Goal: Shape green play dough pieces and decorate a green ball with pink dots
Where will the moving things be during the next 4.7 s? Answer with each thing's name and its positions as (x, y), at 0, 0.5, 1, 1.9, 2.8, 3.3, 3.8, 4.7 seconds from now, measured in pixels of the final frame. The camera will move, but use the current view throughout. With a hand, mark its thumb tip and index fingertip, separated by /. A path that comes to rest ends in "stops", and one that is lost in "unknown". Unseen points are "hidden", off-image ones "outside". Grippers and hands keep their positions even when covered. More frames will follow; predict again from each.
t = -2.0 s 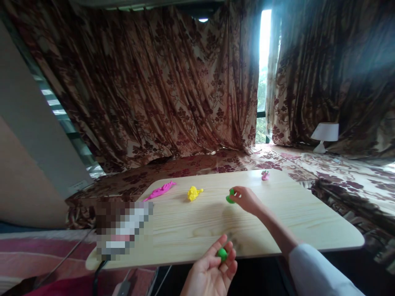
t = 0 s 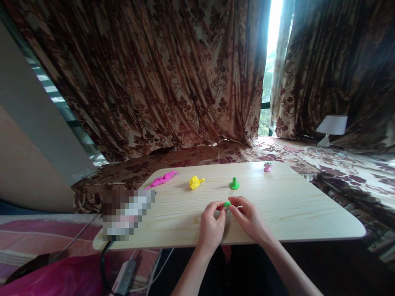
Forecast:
right hand: (231, 206)/(227, 201) (232, 208)/(228, 209) (232, 207)/(227, 206) (232, 207)/(228, 202) (232, 206)/(228, 201) (233, 207)/(229, 209) stops

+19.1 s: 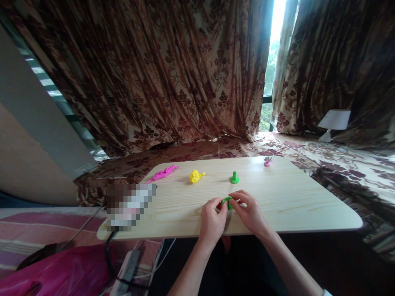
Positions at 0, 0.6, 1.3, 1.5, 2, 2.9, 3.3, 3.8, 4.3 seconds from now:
left hand: (226, 203)/(229, 204) (226, 204)/(229, 202) (226, 204)/(228, 202) (225, 203)/(227, 202) (227, 204)/(231, 201) (226, 195)/(229, 194) (231, 198)/(234, 196) stops
right hand: (232, 201)/(228, 199) (232, 200)/(228, 200) (231, 201)/(228, 201) (232, 202)/(230, 204) (232, 202)/(229, 203) (236, 201)/(235, 190) (238, 194)/(234, 200) (240, 194)/(235, 202) (240, 195)/(237, 203)

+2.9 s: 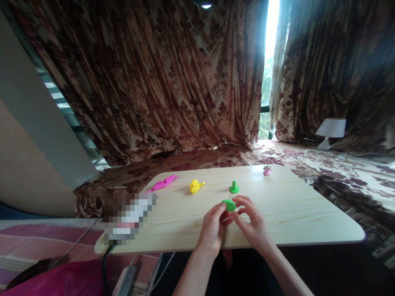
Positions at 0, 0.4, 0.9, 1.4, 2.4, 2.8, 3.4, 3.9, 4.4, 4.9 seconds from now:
small green play dough piece: (229, 206) (232, 208) (233, 210) (234, 211) (235, 213) (233, 208) (236, 213) (235, 210) (238, 215) (234, 212)
left hand: (226, 206)/(228, 204) (230, 209)/(233, 207) (228, 208)/(233, 207) (229, 208)/(235, 208) (229, 207)/(235, 207) (227, 206)/(232, 205) (230, 208)/(235, 209) (230, 209)/(233, 206) (233, 208)/(239, 211) (230, 206)/(235, 209)
right hand: (236, 212)/(234, 201) (237, 205)/(233, 211) (239, 205)/(235, 213) (239, 206)/(237, 214) (240, 205)/(238, 216) (239, 204)/(238, 215) (242, 202)/(239, 215) (243, 201)/(238, 213) (242, 202)/(239, 215) (240, 204)/(239, 217)

